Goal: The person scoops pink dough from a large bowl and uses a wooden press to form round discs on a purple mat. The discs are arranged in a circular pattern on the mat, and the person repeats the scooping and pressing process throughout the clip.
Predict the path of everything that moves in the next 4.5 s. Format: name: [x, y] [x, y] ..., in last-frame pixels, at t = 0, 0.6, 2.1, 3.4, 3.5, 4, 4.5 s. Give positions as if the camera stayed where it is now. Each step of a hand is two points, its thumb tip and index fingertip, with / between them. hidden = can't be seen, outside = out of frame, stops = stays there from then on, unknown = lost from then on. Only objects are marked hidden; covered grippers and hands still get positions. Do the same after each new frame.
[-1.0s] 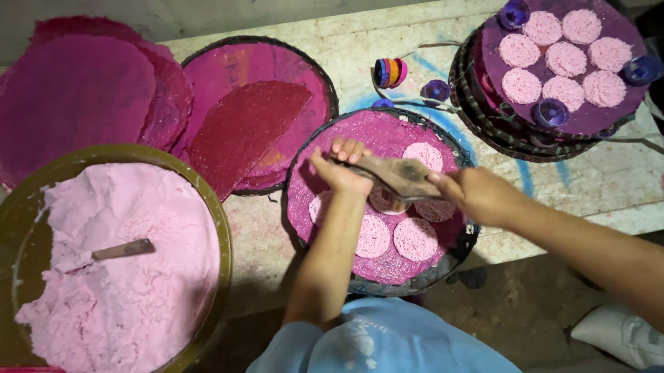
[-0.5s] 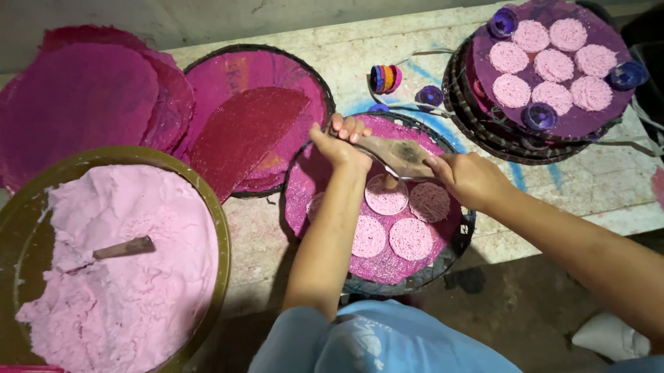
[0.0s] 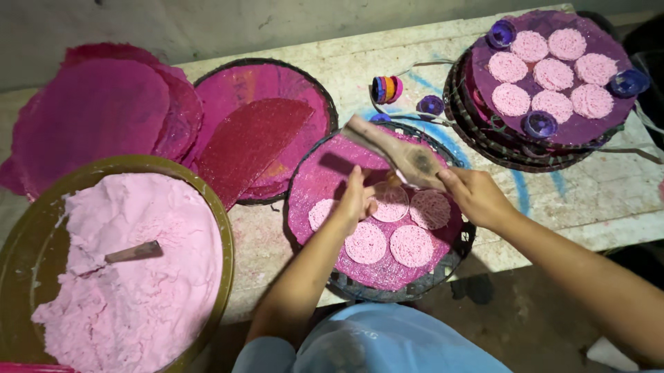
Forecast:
wooden dough press with brass nozzle: [410, 162] [506, 175] [406, 235] outside outside outside outside
wooden dough spatula: [133, 253] [133, 253] [133, 253] [133, 253] [133, 253] [74, 277] [117, 314]
thin white ring mold: [388, 202] [385, 203] [334, 176] stops
left hand: [357, 170]/[366, 172] [375, 220]/[382, 191] [397, 255]/[389, 189] outside outside outside outside
right hand: [445, 172]/[444, 185] [532, 216]/[486, 225] [445, 274]/[458, 251] outside [16, 295]/[2, 262] [93, 279]/[73, 272] [129, 321]/[114, 313]

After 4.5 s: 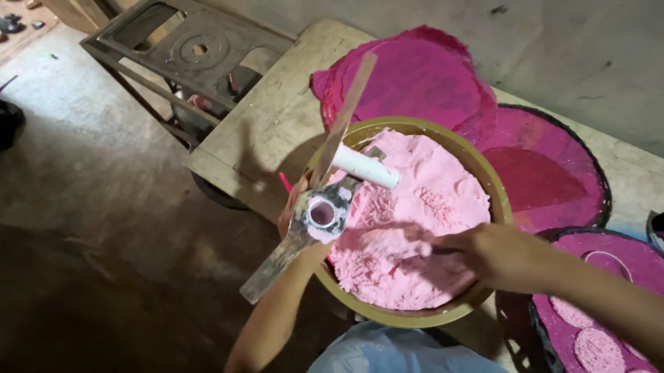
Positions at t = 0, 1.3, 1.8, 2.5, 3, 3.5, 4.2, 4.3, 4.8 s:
wooden dough press with brass nozzle: [325, 202] [373, 219] [364, 206] [360, 173] [332, 133] [591, 343] outside outside outside
wooden dough spatula: [440, 248] [424, 236] [422, 227] [423, 196] [417, 234] [399, 205] stops
thin white ring mold: [608, 267] [608, 267] [608, 267] [608, 267] [608, 267] [608, 267] [608, 267] [608, 267] [593, 272]
round black tray with purple mat and dough discs: [600, 306] [600, 306] [600, 306] [600, 306] [600, 306] [600, 306] [600, 306] [600, 306] [607, 318]
left hand: [340, 203]/[327, 174] [371, 222]/[378, 192] [359, 211]/[359, 193] [380, 183]/[350, 132] [351, 161]/[352, 151] [553, 356]/[566, 329] outside [634, 240]/[632, 214] [523, 265]/[523, 250]
right hand: [460, 263]/[437, 245] [466, 253]/[448, 229] [465, 249]/[455, 230] [433, 216]/[428, 195] [433, 249]/[424, 214] outside outside outside outside

